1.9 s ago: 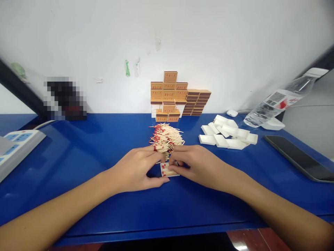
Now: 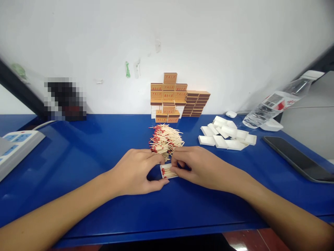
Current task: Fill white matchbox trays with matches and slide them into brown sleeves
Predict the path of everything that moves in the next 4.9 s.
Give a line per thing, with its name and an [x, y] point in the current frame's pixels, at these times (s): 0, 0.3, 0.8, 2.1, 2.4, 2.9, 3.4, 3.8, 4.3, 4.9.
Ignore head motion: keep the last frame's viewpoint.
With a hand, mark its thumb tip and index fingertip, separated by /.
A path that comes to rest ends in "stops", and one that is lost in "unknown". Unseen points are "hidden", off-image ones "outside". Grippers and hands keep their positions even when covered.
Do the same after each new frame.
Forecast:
right hand: [176, 168]/[181, 172] [174, 172]/[180, 174] [174, 169]/[176, 173] [178, 166]/[179, 174] [174, 169]/[178, 171] [172, 170]/[175, 171] [173, 169]/[177, 170] [172, 169]/[174, 170] stops

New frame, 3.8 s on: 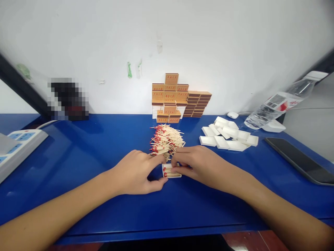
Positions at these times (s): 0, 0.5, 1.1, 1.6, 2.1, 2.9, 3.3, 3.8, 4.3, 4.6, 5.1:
right hand: [172, 169]/[174, 170] [172, 170]/[175, 173] [172, 169]/[175, 172] [173, 166]/[173, 170] [176, 164]/[177, 168] [183, 164]/[180, 170] [182, 166]/[180, 172] stops

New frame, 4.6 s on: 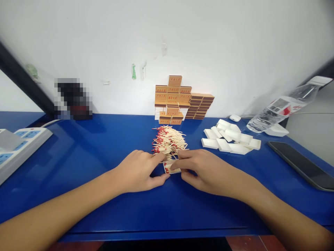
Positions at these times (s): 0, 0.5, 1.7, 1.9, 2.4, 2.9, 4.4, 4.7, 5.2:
right hand: [185, 170]/[174, 175] [184, 170]/[177, 173] [184, 170]/[176, 173] [184, 170]/[174, 174] [184, 169]/[176, 173] [185, 168]/[179, 172] [181, 142]/[178, 139] [180, 142]/[181, 142] [184, 140]/[185, 142]

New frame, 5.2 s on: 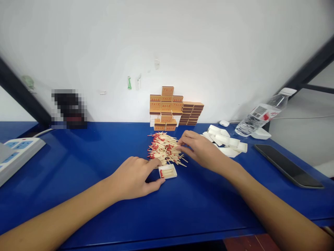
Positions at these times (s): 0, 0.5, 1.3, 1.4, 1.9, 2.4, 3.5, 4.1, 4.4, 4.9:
red-tipped match: [174, 148] [170, 164] [169, 175] [168, 175] [168, 173] hidden hidden hidden hidden hidden
red-tipped match: hidden hidden hidden hidden hidden hidden hidden [182, 149] [173, 160] [169, 169]
right hand: [178, 147]/[179, 148] [174, 165]/[174, 166] [167, 177]/[167, 178] [168, 176]/[169, 177] [172, 172]/[171, 175] [179, 156]/[178, 155] [178, 157]/[181, 158] [187, 153]/[186, 153] [178, 161]/[180, 163] [175, 169]/[173, 171]

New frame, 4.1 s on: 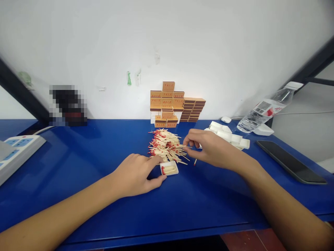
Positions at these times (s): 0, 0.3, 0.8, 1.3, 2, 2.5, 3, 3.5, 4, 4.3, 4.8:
red-tipped match: [183, 146] [174, 157] [170, 165] [169, 166] hidden hidden hidden hidden hidden hidden hidden
red-tipped match: hidden hidden hidden hidden [175, 161] [173, 163] [172, 163] [168, 165] [168, 167] [169, 166] hidden
right hand: [188, 149]/[187, 149] [179, 158]/[181, 159] [176, 165]/[174, 167] [176, 163]/[175, 166] [182, 160]/[185, 164] [179, 163]/[179, 166] [178, 163]/[181, 166] [176, 164]/[173, 167] [174, 165]/[173, 168] [176, 162]/[175, 165] [204, 161]/[201, 161]

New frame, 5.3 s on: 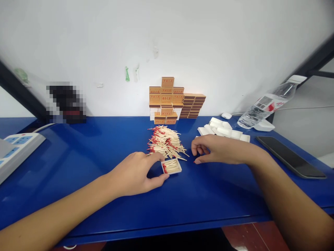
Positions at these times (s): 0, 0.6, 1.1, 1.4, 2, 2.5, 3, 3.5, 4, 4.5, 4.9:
red-tipped match: [198, 160] [169, 168] [169, 166] [169, 166] hidden hidden hidden hidden hidden hidden hidden
red-tipped match: hidden hidden hidden hidden hidden [184, 154] [177, 159] [176, 155] [169, 163] stops
right hand: [196, 162]/[198, 159] [173, 167]/[175, 170] [176, 166]/[175, 170] [175, 166]/[178, 169] [188, 148]/[189, 149] [187, 154]/[192, 157] [181, 161]/[187, 160] [183, 157]/[189, 159] [173, 164]/[175, 166] [170, 167]/[170, 167] [170, 167]/[169, 169]

